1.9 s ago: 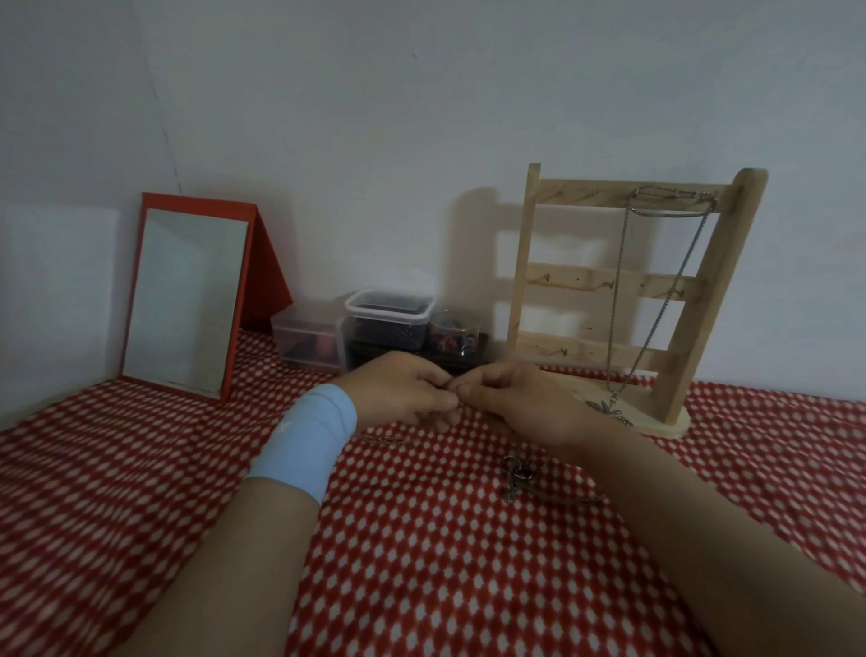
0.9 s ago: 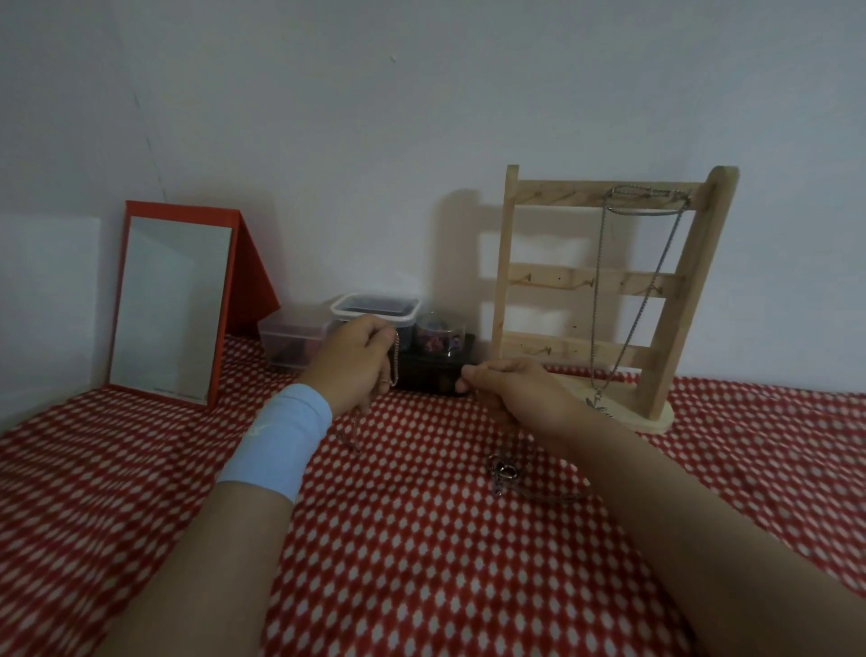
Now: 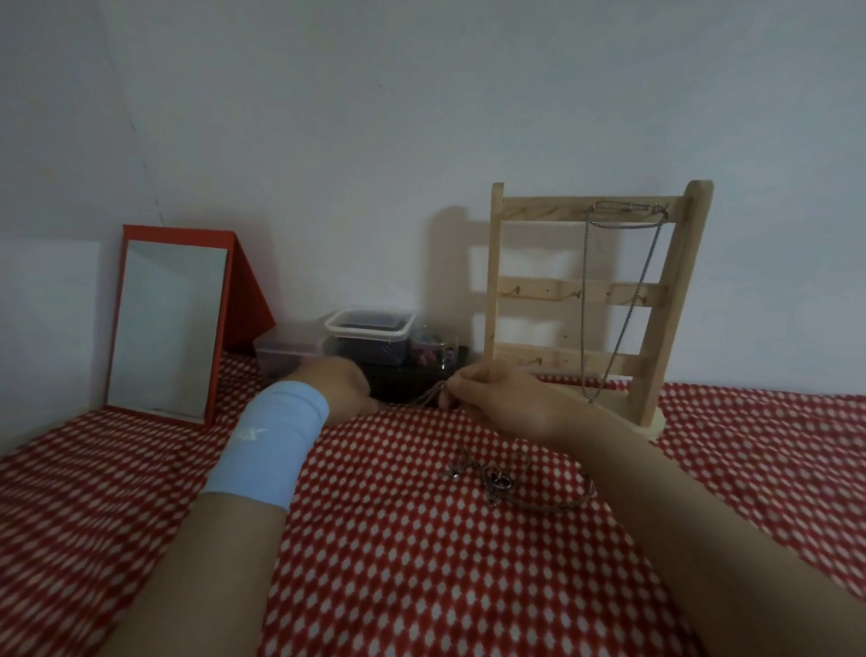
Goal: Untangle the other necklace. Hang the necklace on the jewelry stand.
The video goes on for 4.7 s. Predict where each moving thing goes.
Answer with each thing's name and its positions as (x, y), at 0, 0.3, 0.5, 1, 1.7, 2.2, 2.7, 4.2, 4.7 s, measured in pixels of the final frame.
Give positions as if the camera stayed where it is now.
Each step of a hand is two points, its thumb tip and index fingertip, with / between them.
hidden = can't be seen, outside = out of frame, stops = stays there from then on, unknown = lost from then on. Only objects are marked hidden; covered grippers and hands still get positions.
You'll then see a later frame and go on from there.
thin metal chain: (422, 398) (443, 421) (457, 368) (516, 305) (546, 297) stops
short metal chain: (552, 507) (552, 507) (552, 507) (552, 507) (552, 507) (552, 507) (508, 491) (473, 356) (514, 366)
left hand: (379, 402)/(371, 402) (462, 383)/(474, 376) (445, 366)/(460, 382) (479, 297)/(487, 321) (505, 305)/(513, 326) (507, 364)/(506, 378) (458, 472)/(434, 469) (442, 286)/(430, 313) (497, 358)/(497, 361)
right hand: (450, 376)/(439, 412) (453, 370)/(453, 404) (475, 348)/(477, 378) (552, 294)/(541, 302) (587, 326)/(592, 359) (562, 355)/(590, 387) (524, 493)/(522, 490) (529, 392)/(532, 413) (525, 386)/(529, 418)

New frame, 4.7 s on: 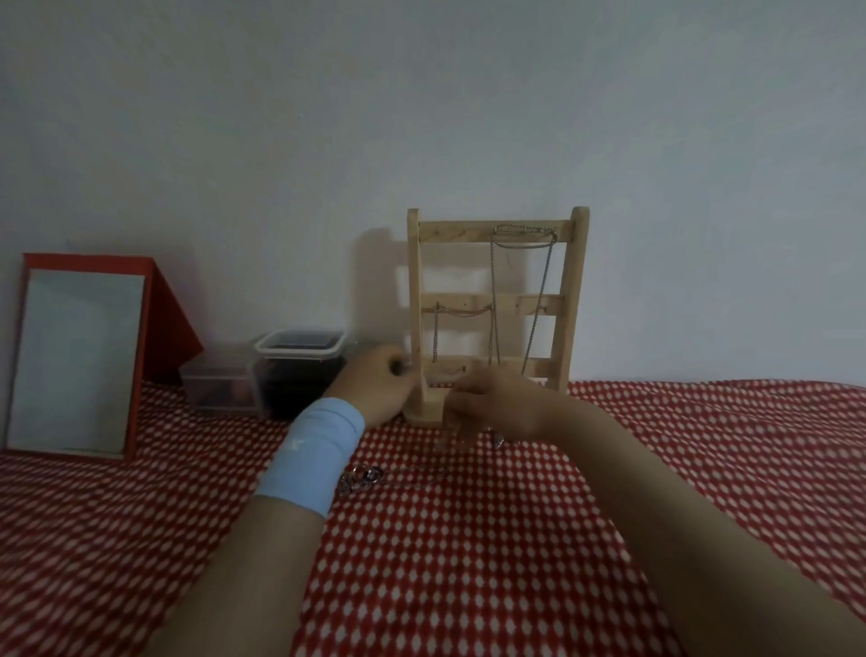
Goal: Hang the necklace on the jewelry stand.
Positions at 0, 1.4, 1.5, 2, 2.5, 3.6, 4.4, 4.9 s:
short metal chain: (438, 375) (545, 308) (548, 311) (544, 337) stops
ring pendant necklace: (364, 477) (364, 477) (364, 477) (364, 477) (364, 477) (347, 370) (452, 396) (483, 307)
left hand: (420, 368)/(422, 371) (507, 309)/(493, 346) (508, 324)/(498, 365) (489, 371)/(487, 393) (395, 469)/(400, 465) (267, 298)/(280, 287) (436, 310)/(452, 298) (429, 286)/(436, 291)
right hand: (446, 392)/(450, 422) (577, 310)/(575, 339) (570, 325)/(569, 354) (523, 381)/(540, 401) (422, 489)/(413, 480) (426, 373)/(444, 396) (427, 305)/(418, 296) (503, 258)/(514, 272)

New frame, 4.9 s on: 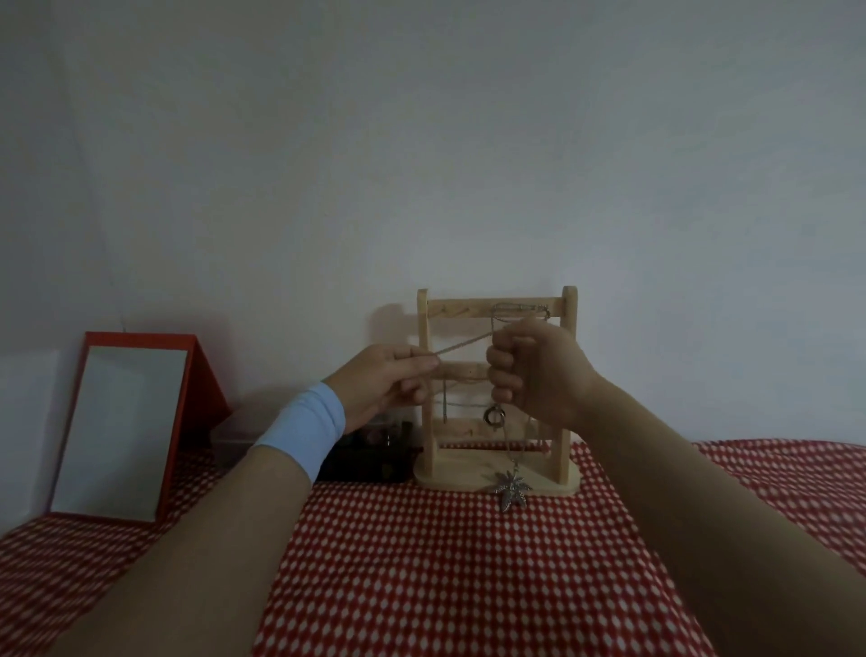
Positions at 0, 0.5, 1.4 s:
ring pendant necklace: (484, 379) (487, 347) (472, 366)
left hand: (436, 362)/(443, 366) (444, 298)/(443, 311) (461, 371)/(463, 370)
right hand: (500, 337)/(509, 351) (511, 299)/(502, 318) (477, 389)/(471, 392)

